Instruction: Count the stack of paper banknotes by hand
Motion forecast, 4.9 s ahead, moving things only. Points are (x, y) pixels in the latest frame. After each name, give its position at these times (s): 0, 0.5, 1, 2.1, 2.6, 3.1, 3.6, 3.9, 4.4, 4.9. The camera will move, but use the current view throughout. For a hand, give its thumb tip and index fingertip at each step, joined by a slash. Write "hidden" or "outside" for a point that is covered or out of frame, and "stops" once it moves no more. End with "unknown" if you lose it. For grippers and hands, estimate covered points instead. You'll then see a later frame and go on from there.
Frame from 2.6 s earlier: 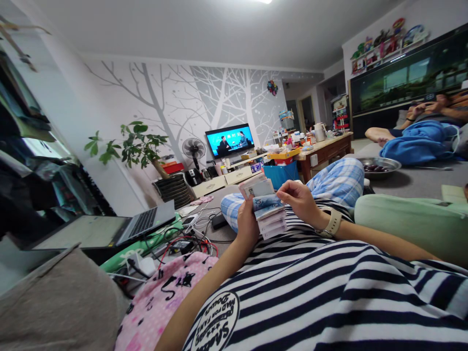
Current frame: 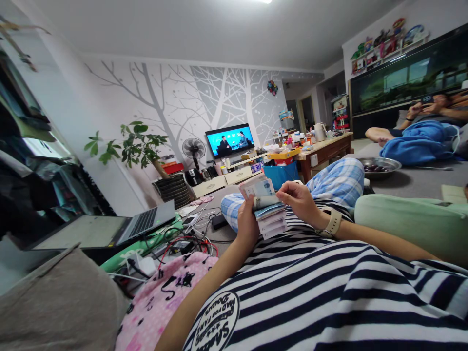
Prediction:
left hand: (253, 191)/(262, 190) (253, 193)/(261, 195) (253, 194)/(260, 192) (255, 194)/(261, 194) (254, 194)/(260, 194) (253, 193)/(260, 194) (257, 195)/(259, 192) (261, 197)/(260, 194) (257, 195)/(261, 194) (254, 193)/(261, 194)

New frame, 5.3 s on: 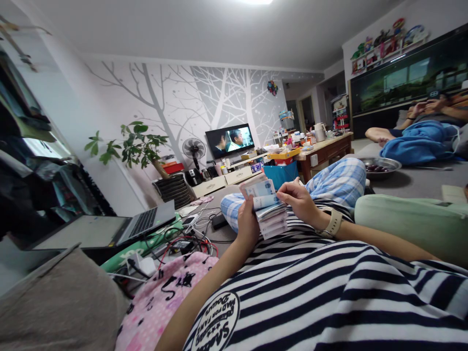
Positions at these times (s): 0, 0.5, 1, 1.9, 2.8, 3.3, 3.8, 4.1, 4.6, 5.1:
left hand: (253, 193)/(262, 195) (252, 193)/(261, 196) (253, 193)/(261, 196) (261, 198)/(260, 194) (255, 193)/(263, 194) (254, 193)/(260, 196) (252, 194)/(259, 195) (256, 195)/(259, 194) (261, 197)/(260, 194) (254, 193)/(261, 199)

